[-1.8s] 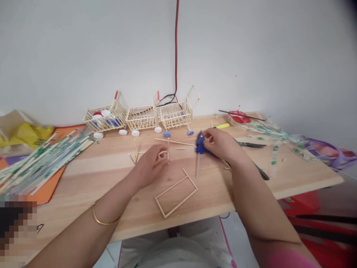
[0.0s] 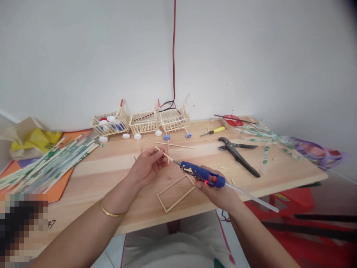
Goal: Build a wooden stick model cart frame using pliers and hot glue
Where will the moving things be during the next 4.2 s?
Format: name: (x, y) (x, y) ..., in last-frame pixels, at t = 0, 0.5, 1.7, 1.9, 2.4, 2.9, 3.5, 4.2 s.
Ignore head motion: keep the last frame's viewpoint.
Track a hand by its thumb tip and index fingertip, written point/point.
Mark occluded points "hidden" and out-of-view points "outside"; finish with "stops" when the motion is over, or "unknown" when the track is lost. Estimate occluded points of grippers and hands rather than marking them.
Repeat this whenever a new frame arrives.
blue hot glue gun: (201, 174) (201, 173) (201, 172) (201, 172) (208, 167) (199, 147) (197, 147) (204, 148)
right hand: (194, 183)/(200, 183) (193, 181)/(198, 183) (193, 180)/(197, 180) (193, 180)/(195, 178) (199, 174)/(201, 176) (196, 154)/(201, 150) (191, 151)/(189, 148) (180, 153)/(178, 151)

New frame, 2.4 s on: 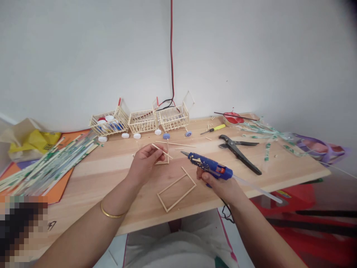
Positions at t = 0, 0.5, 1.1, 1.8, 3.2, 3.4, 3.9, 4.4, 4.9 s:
blue hot glue gun: (209, 165) (199, 145) (197, 145) (204, 147) stops
short wooden stick: (162, 151) (162, 152) (162, 152) (165, 153) (167, 155) stops
left hand: (164, 151)/(164, 150) (164, 155)/(167, 150) (164, 154)/(165, 152) (166, 156)/(168, 155) (168, 157)/(170, 156) (169, 157)/(171, 156) (169, 157)/(172, 155) stops
right hand: (200, 172)/(202, 175) (196, 152)/(201, 149) (191, 150)/(189, 146) (180, 152)/(178, 149) (173, 161)/(172, 163) stops

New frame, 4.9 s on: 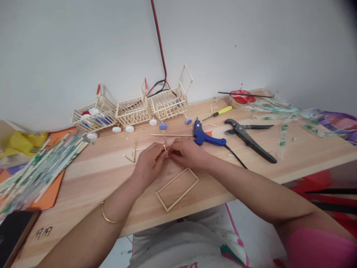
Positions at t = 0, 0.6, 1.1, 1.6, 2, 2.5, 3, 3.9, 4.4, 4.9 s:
left hand: (166, 152)/(172, 150) (167, 153)/(172, 149) (167, 153)/(172, 151) (166, 153)/(171, 152) (167, 154)/(171, 149) (165, 158)/(165, 145) (163, 158)/(161, 147) (161, 159)/(156, 163) (177, 192)/(163, 192) (178, 182)/(171, 186)
right hand: (171, 155)/(169, 156) (172, 155)/(170, 156) (172, 155)/(171, 156) (173, 153)/(171, 155) (173, 155)/(172, 155) (173, 156)/(171, 153) (176, 155)/(173, 149) (178, 152)/(174, 150) (173, 154)/(171, 154) (174, 153)/(172, 154)

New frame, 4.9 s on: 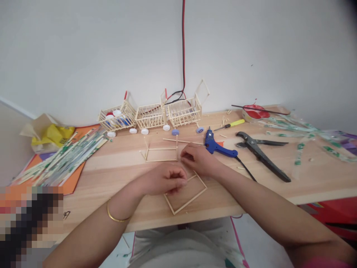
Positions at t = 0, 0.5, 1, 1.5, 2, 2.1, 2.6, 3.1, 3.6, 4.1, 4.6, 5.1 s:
flat rectangular stick frame: (185, 193) (185, 193) (185, 193) (188, 194) (175, 148) (169, 144) (155, 139) stops
left hand: (189, 186)/(181, 189) (173, 154)/(192, 172) (177, 208)/(183, 213) (105, 174)/(125, 171) (141, 140)/(143, 140) (143, 138)/(144, 139) (138, 133)/(137, 132) (136, 133)/(135, 130) (137, 134)/(141, 131) stops
right hand: (185, 159)/(183, 159) (185, 158)/(184, 159) (192, 171)/(190, 172) (195, 179)/(194, 182) (188, 142)/(188, 146) (183, 137)/(183, 142) (167, 130)/(166, 133) (180, 135)/(184, 142) (179, 139)/(184, 145) stops

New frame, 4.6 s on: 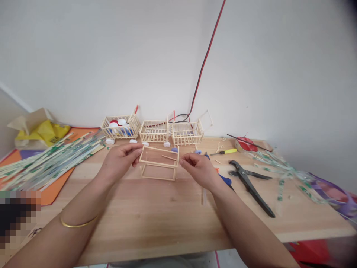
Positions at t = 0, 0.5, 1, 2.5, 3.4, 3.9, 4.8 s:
flat rectangular stick frame: (160, 157) (159, 156) (146, 140) (140, 142) (125, 155) stops
left hand: (144, 149)/(145, 146) (143, 149)/(144, 146) (133, 143)/(132, 138) (124, 140)/(124, 135) (113, 149)/(108, 149) (137, 180)/(138, 179) (139, 178)/(141, 179)
right hand: (181, 161)/(183, 167) (182, 161)/(183, 167) (181, 162)/(177, 160) (181, 172)/(176, 173) stops

